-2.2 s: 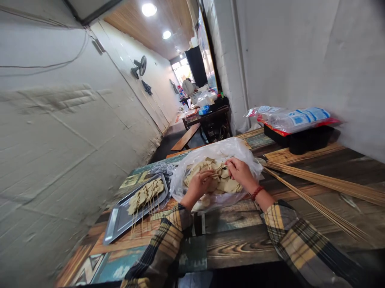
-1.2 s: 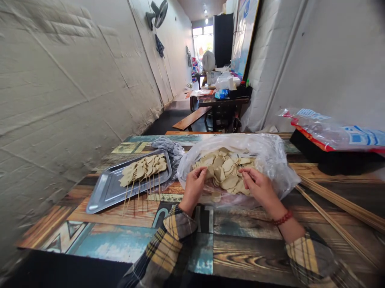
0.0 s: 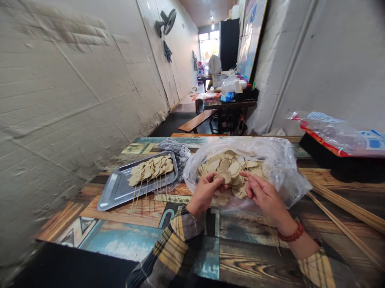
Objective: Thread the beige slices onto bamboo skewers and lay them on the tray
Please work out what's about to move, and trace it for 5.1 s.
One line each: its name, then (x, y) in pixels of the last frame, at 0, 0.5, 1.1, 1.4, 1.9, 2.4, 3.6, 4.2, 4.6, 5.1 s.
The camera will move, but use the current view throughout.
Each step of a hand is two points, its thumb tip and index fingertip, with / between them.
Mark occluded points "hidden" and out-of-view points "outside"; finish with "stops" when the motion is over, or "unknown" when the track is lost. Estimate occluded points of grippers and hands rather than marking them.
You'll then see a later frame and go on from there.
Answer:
bamboo skewer: (261, 211) (250, 207) (249, 205) (248, 204) (249, 205) (249, 205) (247, 208) (248, 208) (249, 211) (251, 213)
left hand: (227, 179)/(225, 181) (221, 175)/(219, 171) (221, 175)/(219, 172) (222, 176)/(219, 173) (221, 175)/(218, 174) (223, 177)/(220, 176) (222, 177)/(217, 182) (224, 177)/(221, 183) (224, 177)/(223, 184) (228, 178)/(228, 181)
right hand: (247, 178)/(237, 175) (234, 192)/(226, 188) (234, 194)/(225, 187) (234, 194)/(225, 187) (235, 194)/(225, 186) (235, 194)/(225, 187) (235, 194)/(226, 189) (235, 193)/(227, 188) (235, 192)/(229, 190) (233, 188)/(233, 196)

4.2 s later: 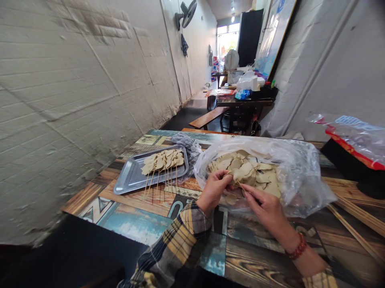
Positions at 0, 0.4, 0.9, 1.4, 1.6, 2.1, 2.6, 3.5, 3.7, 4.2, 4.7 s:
bamboo skewer: (259, 210) (260, 212) (262, 215) (258, 212) (258, 212) (274, 205) (278, 202) (274, 206) (265, 208) stops
beige slice: (232, 178) (233, 179) (236, 179) (232, 176) (233, 178) (250, 172) (255, 168) (248, 174) (236, 183) (235, 187) (235, 187)
left hand: (237, 175)/(233, 181) (236, 175)/(234, 182) (241, 177)/(240, 180) (235, 171)/(227, 182) (238, 174)/(230, 185) (223, 164)/(223, 165) (235, 177)/(240, 175) (230, 168)/(224, 167) (230, 171)/(225, 165) (224, 168)/(223, 167) (226, 168)/(224, 167)
right hand: (246, 193)/(238, 187) (246, 191)/(240, 189) (245, 188)/(243, 195) (243, 191)/(237, 193) (243, 191)/(237, 192) (259, 181)/(253, 183) (263, 177)/(256, 179) (256, 183)/(249, 184) (246, 192)/(240, 194) stops

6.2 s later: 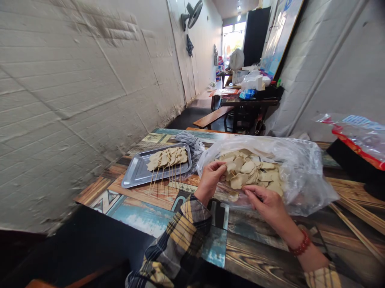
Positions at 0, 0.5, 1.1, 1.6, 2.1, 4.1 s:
bamboo skewer: (264, 206) (263, 205) (262, 205) (261, 205) (261, 207) (279, 201)
beige slice: (237, 183) (237, 182) (238, 181) (234, 180) (233, 179) (259, 170)
beige slice: (229, 167) (231, 168) (232, 169) (230, 169) (230, 170) (254, 162)
left hand: (230, 166)/(228, 166) (231, 169)/(231, 166) (236, 169)/(236, 170) (232, 166)/(229, 171) (232, 165)/(227, 174) (222, 165)/(220, 163)
right hand: (246, 191)/(240, 192) (247, 190)/(241, 191) (246, 188)/(240, 191) (243, 190)/(239, 194) (244, 191)/(239, 194) (262, 177)/(258, 183)

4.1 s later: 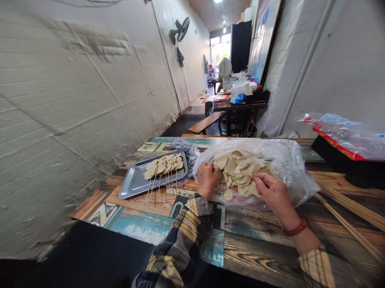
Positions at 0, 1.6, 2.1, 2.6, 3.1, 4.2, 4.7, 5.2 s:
bamboo skewer: (269, 198) hidden (274, 194) (260, 200) (258, 203) (273, 194) (275, 195) (277, 194)
beige slice: (250, 170) hidden (255, 168) (235, 185) (232, 190) (253, 168) (255, 166) (257, 165)
beige slice: (245, 163) hidden (250, 160) (229, 179) (226, 183) (249, 160) (251, 158) (253, 157)
beige slice: hidden (222, 180) (220, 168) (216, 167) (214, 165) hidden hidden hidden
left hand: (217, 169)/(215, 166) (216, 179)/(220, 179) (217, 170)/(214, 168) (217, 170)/(211, 170) (213, 169)/(210, 166) (230, 187)/(227, 183) (224, 175)/(220, 176) (229, 179)/(229, 179)

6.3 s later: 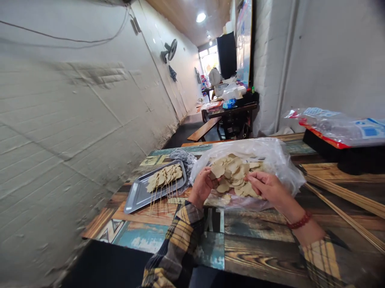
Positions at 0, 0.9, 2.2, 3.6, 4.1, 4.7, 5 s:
bamboo skewer: (265, 192) (250, 206) (251, 205) (250, 203) stops
beige slice: (240, 174) (227, 194) (228, 191) (227, 192) (226, 192) (225, 190) (222, 188)
beige slice: (235, 166) (221, 189) (222, 185) (221, 188) (221, 187) (220, 184) (218, 183)
beige slice: (218, 170) (209, 180) (212, 173) (211, 176) (213, 176) (211, 176) (210, 177)
left hand: (213, 170)/(212, 171) (206, 172)/(204, 173) (213, 176)/(210, 174) (210, 175)/(209, 176) (212, 176)/(211, 178) (210, 173)/(214, 175) (212, 176)/(213, 176)
right hand: (245, 176)/(245, 182) (232, 197)/(235, 204) (233, 194)/(234, 200) (233, 195)/(233, 199) (232, 195)/(233, 201) (228, 192)/(231, 199) (229, 195)/(230, 199)

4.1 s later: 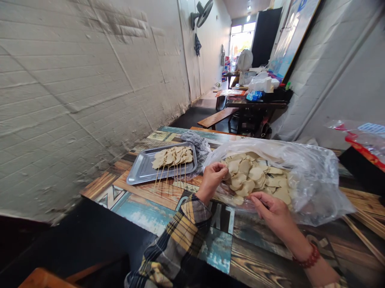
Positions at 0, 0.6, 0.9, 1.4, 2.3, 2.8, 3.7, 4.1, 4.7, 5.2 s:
bamboo skewer: (269, 213) (270, 212) (267, 211) (268, 213) (268, 214) (280, 211) (286, 208) (286, 205) (278, 210) (274, 212)
beige slice: (242, 191) (243, 189) (239, 186) (238, 186) (240, 187) (254, 181) (259, 178) (258, 178) (248, 190) (245, 192)
beige slice: (237, 184) (238, 181) (235, 178) (235, 179) (237, 180) (248, 174) (254, 170) (254, 170) (241, 183) (239, 186)
beige slice: (231, 170) (231, 170) (229, 170) (230, 172) (231, 172) (243, 165) (250, 162) (249, 161) (234, 174) (231, 177)
left hand: (231, 169)/(227, 172) (233, 166)/(233, 169) (235, 171)/(231, 170) (228, 163)/(229, 164) (238, 170)/(236, 170) (229, 163)/(229, 162) (234, 187)/(236, 186) (234, 187)/(236, 188) (225, 165)/(220, 164) (223, 166)/(221, 163)
right hand: (251, 197)/(248, 203) (250, 194)/(247, 200) (248, 196)/(244, 199) (248, 197)/(243, 200) (249, 196)/(245, 201) (261, 189)/(256, 192) (271, 183)/(264, 185) (268, 184)/(262, 188) (257, 196)/(253, 201) (255, 199)/(251, 205)

